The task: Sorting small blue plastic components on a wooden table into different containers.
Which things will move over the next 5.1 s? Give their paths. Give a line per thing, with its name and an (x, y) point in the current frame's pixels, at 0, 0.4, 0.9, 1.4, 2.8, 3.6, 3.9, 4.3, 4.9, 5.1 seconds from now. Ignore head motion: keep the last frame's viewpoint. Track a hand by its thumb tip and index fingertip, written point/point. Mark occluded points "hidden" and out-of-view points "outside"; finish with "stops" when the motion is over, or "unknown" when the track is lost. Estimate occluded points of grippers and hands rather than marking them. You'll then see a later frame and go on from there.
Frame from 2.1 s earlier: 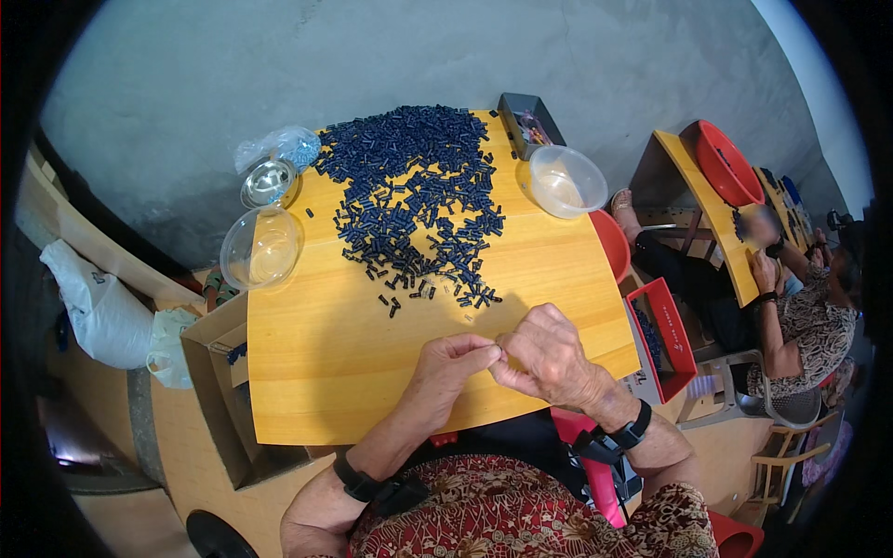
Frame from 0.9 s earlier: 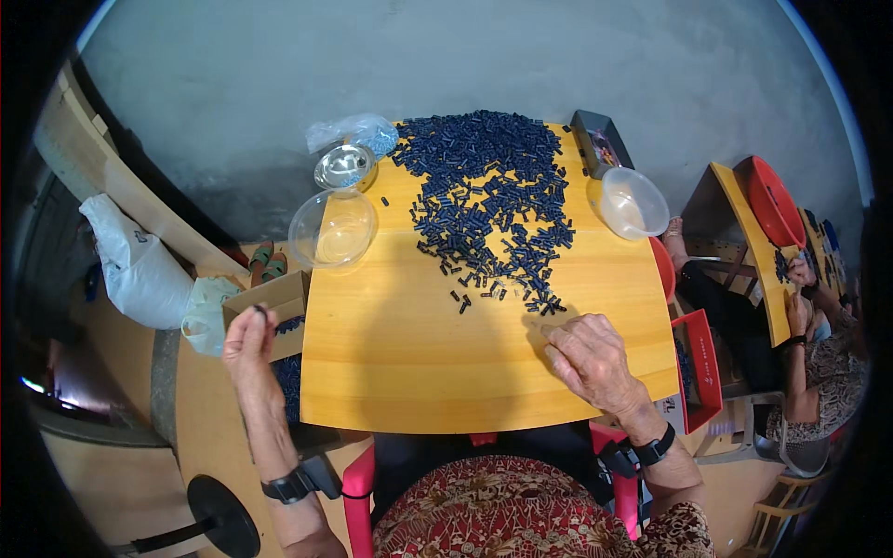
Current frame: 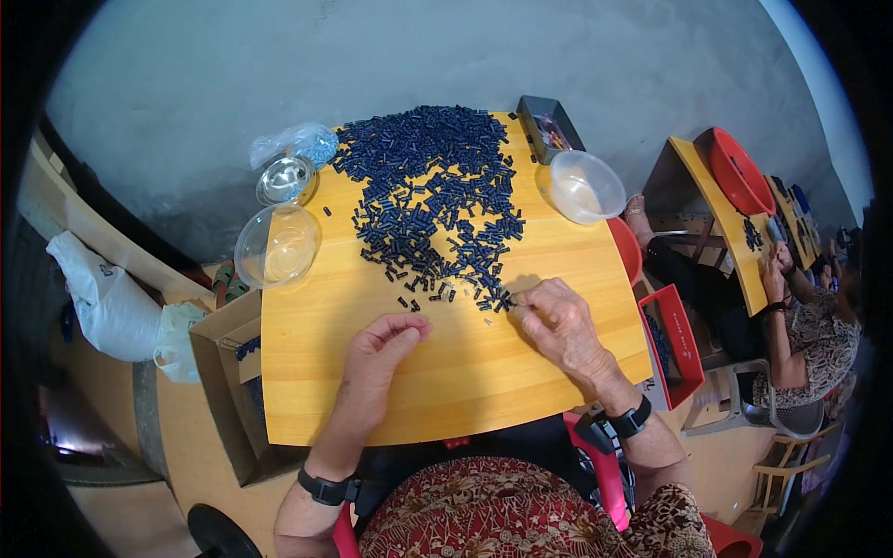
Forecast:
left hand: (413, 333)/(421, 322) (394, 325)/(401, 317) unknown
right hand: (524, 313)/(523, 306) (489, 306)/(489, 298) (440, 299)/(441, 293) (463, 266)/(465, 262) (411, 254)/(406, 241) (413, 251)/(407, 238) (410, 251)/(411, 242) (421, 259)/(419, 256) (463, 339)/(465, 329) (465, 348)/(467, 333)

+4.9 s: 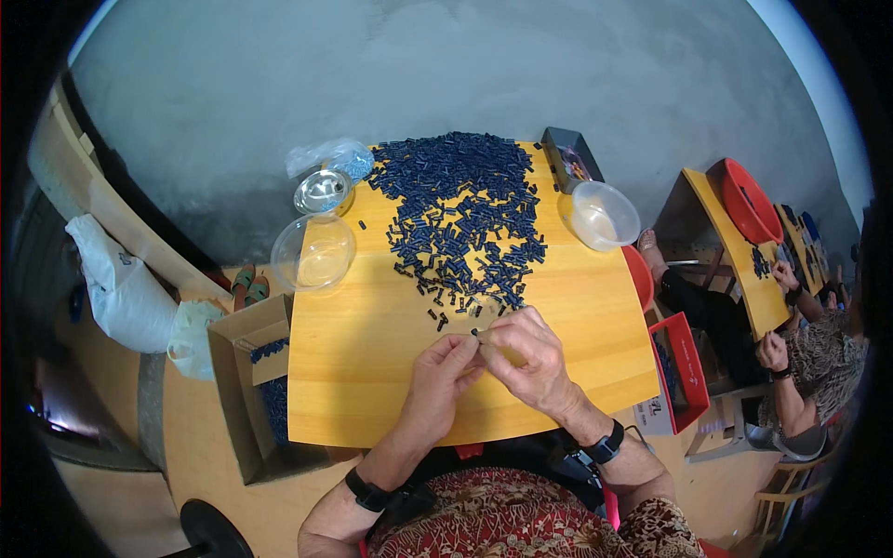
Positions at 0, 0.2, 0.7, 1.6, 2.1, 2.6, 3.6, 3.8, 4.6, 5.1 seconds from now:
small dark blue plastic component: (474, 332) (475, 339) (491, 353) (475, 367) (453, 356) (454, 353) (481, 348) (482, 349) (491, 349) (492, 351)
left hand: (468, 339)/(478, 345) (470, 344)/(480, 347) (488, 361)/(489, 362) (475, 375)/(477, 370) (453, 363)/(450, 357) (453, 360)/(452, 355) (474, 351)/(482, 351) (476, 350)/(484, 349) (490, 357)/(493, 348) (490, 359)/(490, 349)
right hand: (488, 350)/(491, 341) (489, 359)/(492, 345) (503, 371)/(501, 351) (513, 369)/(513, 352) (495, 306)/(501, 304) (496, 305)/(502, 308) (493, 362)/(497, 353) (492, 360)/(495, 350) (502, 353)/(499, 356) (503, 357)/(507, 356)

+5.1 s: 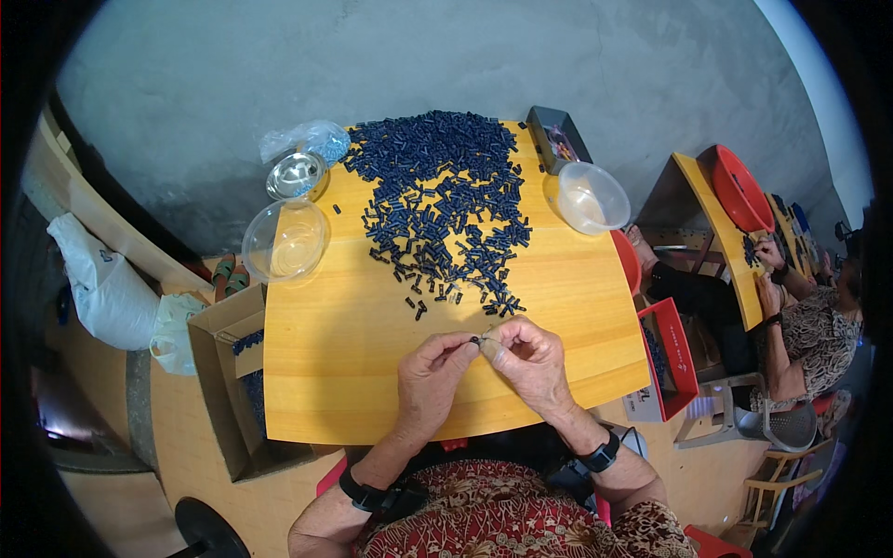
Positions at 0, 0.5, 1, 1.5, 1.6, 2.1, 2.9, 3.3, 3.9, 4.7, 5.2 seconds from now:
small dark blue plastic component: (474, 340) (480, 346) (490, 354) (476, 345) (473, 342) (467, 342) (477, 347) (484, 352) (482, 351) (481, 350) (483, 357)
left hand: (472, 349)/(472, 338) (476, 354)/(477, 345) (488, 363)/(491, 350) (475, 355)/(476, 345) (471, 351)/(474, 342) (463, 347)/(467, 340) (476, 356)/(479, 346) (479, 360)/(477, 350) stops
right hand: (486, 347)/(490, 346) (496, 350)/(499, 347) (511, 349)/(511, 343) (494, 350)/(502, 347) (493, 347)/(502, 346) (488, 354)/(490, 346) (500, 350)/(500, 341) (501, 360)/(502, 349) (498, 360)/(497, 350) (487, 367)/(491, 350) (487, 369)/(488, 353)

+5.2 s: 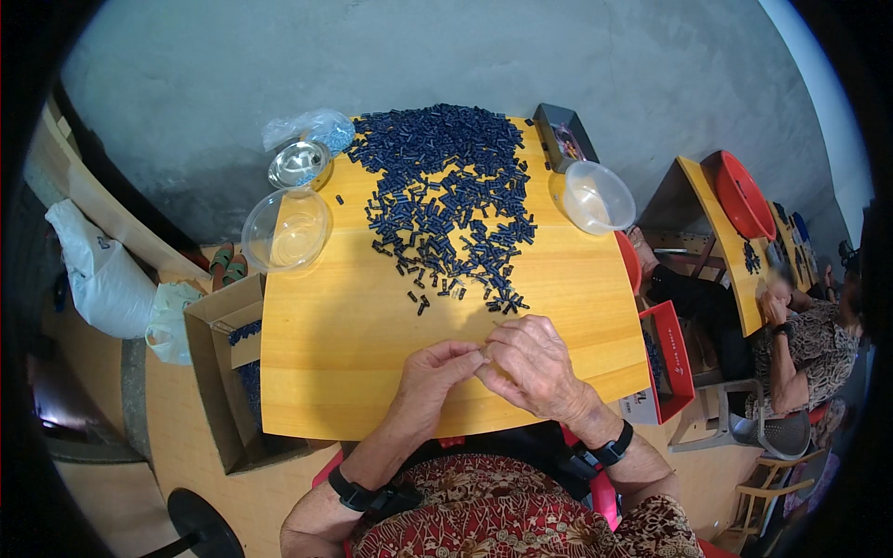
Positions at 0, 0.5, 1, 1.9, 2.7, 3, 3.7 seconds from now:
small dark blue plastic component: (486, 354) (485, 357) (484, 356) (440, 322) (413, 315) (426, 321) (483, 336)
small dark blue plastic component: hidden hidden hidden (520, 302) (521, 307) (522, 320) (494, 339)
left hand: (476, 356)/(482, 353) (479, 361)/(483, 355) (479, 362)/(482, 357) (437, 332)/(434, 328) (412, 322)/(409, 315) (426, 328)/(423, 319) (479, 346)/(479, 337)
right hand: (489, 367)/(491, 351) (489, 368)/(496, 354) (489, 368)/(496, 354) (535, 299)/(536, 292) (531, 313)/(534, 308) (531, 327)/(537, 322) (501, 350)/(504, 340)

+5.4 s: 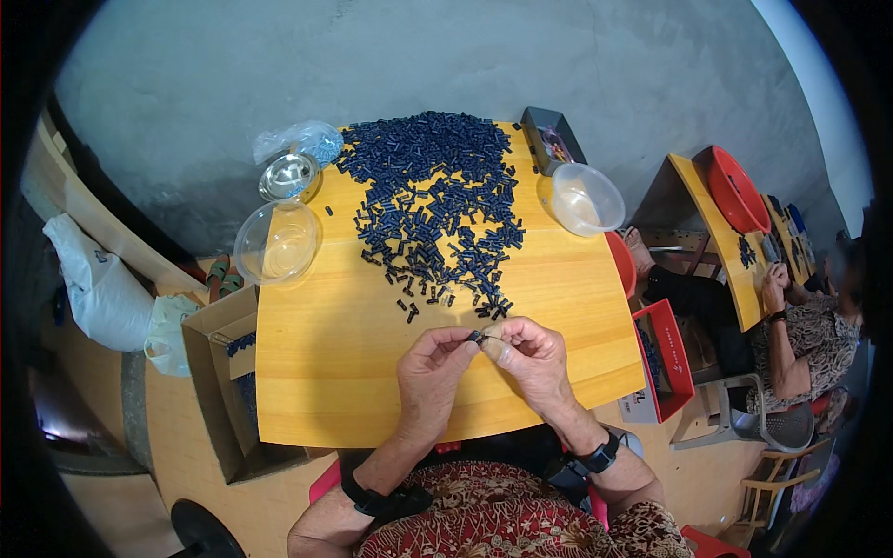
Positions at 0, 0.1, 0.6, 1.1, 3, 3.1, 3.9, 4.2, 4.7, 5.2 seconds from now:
small dark blue plastic component: (473, 336) (475, 338) (485, 345) (486, 346) (519, 348) stops
small dark blue plastic component: (480, 338) (481, 338) (496, 339) (497, 339) (526, 345) (527, 345) (515, 341) stops
left hand: (474, 345)/(469, 332) (474, 347)/(471, 335) (478, 353)/(480, 342) (475, 353)/(480, 342) (516, 356)/(516, 343) (516, 355)/(517, 343) (497, 346)/(506, 343) (496, 341)/(511, 344) (509, 351)/(518, 354) (509, 355)/(517, 353)
right hand: (491, 346)/(487, 337) (491, 346)/(488, 339) (506, 343)/(504, 335) (506, 344)/(505, 336) (539, 350)/(546, 343) (538, 352)/(545, 344) (514, 358)/(525, 339) (521, 358)/(529, 335) (519, 363)/(528, 339) (530, 364)/(529, 338)

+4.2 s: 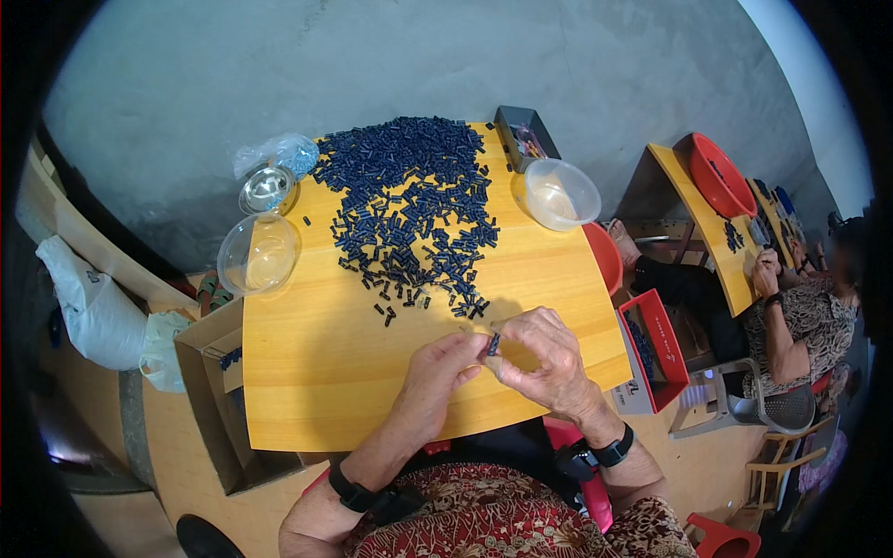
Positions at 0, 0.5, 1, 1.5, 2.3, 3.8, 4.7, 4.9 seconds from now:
left hand: (473, 340)/(488, 342) (486, 349)/(496, 352) (486, 353)/(495, 351) (491, 358)/(497, 350) (484, 350)/(497, 353) (493, 357)/(504, 357) (489, 361)/(498, 363) (490, 363)/(498, 365)
right hand: (498, 356)/(504, 333) (496, 360)/(503, 336) (508, 362)/(504, 335) (502, 356)/(509, 348) (499, 367)/(507, 341) (501, 373)/(510, 342) (497, 369)/(508, 354) (498, 369)/(510, 359)

